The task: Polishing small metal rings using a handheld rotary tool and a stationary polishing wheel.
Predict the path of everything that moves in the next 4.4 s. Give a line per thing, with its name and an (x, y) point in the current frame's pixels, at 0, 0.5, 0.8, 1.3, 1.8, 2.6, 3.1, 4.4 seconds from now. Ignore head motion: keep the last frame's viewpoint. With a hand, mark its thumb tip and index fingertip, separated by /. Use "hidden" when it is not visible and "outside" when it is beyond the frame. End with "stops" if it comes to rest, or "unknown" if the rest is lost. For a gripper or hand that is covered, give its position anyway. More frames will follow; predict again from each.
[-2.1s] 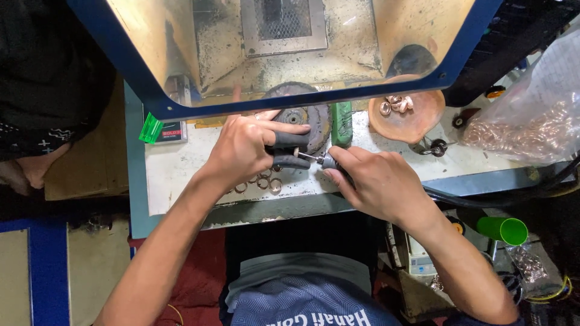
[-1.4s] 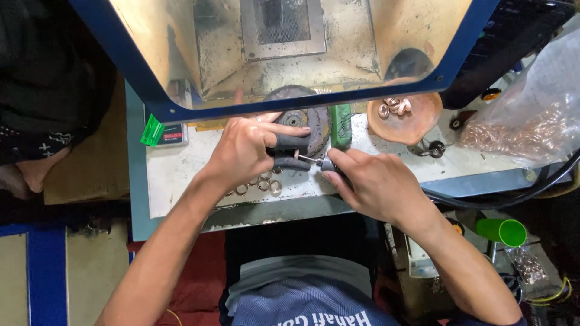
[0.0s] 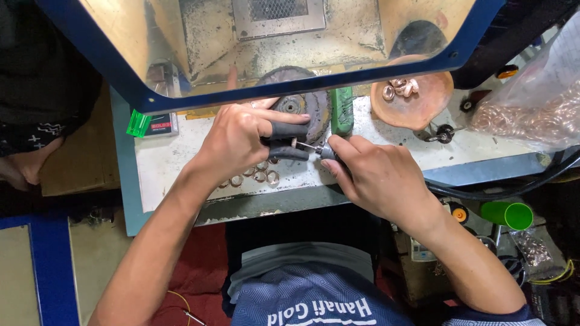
left hand: (288, 145)/(289, 150) (290, 146)/(288, 151) (295, 147)/(289, 150) (293, 143)/(290, 148) (293, 148)/(297, 144) (288, 146)/(294, 147) (274, 148)/(296, 145) (267, 144)/(274, 156)

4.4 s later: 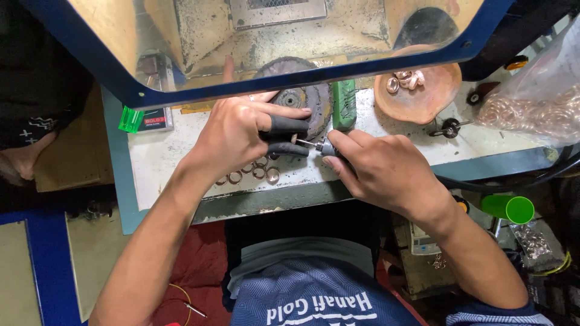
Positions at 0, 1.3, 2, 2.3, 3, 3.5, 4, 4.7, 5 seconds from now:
handheld rotary tool: (330, 149) (410, 160) (446, 152) (476, 145) (422, 88) (418, 79) (416, 80) (306, 143) (303, 134)
small rose-gold ring: (293, 139) (269, 156) hidden hidden hidden hidden hidden (280, 151) (283, 146)
left hand: (268, 139)/(275, 152) (269, 166)/(268, 153) (188, 162)/(177, 140) (222, 169)/(211, 147) (239, 175)/(230, 153) (247, 178)/(238, 153) (250, 180)/(242, 156) (270, 158)/(267, 157) (280, 151)/(276, 145)
right hand: (331, 161)/(334, 136) (395, 162)/(410, 141) (430, 158)/(450, 131) (448, 141)/(479, 124) (422, 107)/(433, 73) (413, 95)/(437, 102) (415, 98)/(434, 94) (290, 149)/(303, 128) (289, 143)/(300, 124)

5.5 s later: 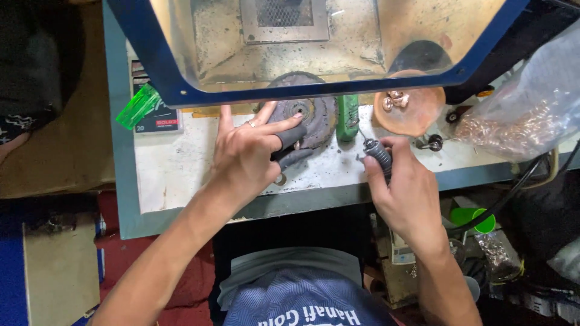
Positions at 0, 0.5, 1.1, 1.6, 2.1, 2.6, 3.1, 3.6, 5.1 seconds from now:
handheld rotary tool: (379, 156) (379, 156) (379, 147) (378, 145) (347, 168) (331, 161) stops
left hand: (295, 156)/(293, 147) (296, 156)/(294, 145) (274, 158)/(279, 167) (262, 159)/(272, 179) (259, 147)/(262, 171) (261, 148)/(264, 167) (265, 148)/(273, 168) (265, 149)/(265, 168) (268, 145)/(294, 156)
right hand: (367, 161)/(380, 146) (368, 153)/(382, 141) (371, 147)/(381, 135) (369, 145)/(385, 133) (339, 176)/(347, 153) (325, 170)/(335, 155) (327, 169)/(335, 156) (328, 168)/(330, 150) (326, 166)/(333, 153)

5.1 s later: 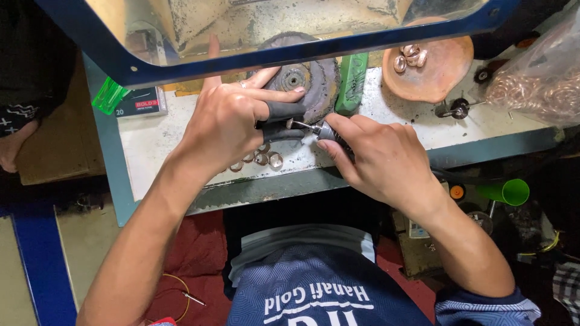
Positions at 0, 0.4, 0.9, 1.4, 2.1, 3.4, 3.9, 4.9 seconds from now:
left hand: (258, 122)/(286, 134) (249, 126)/(258, 146) (248, 126)/(243, 140) (260, 126)/(283, 133) (254, 126)/(291, 128) (263, 125)/(295, 125) (253, 125)/(291, 127) (258, 125)/(301, 116)

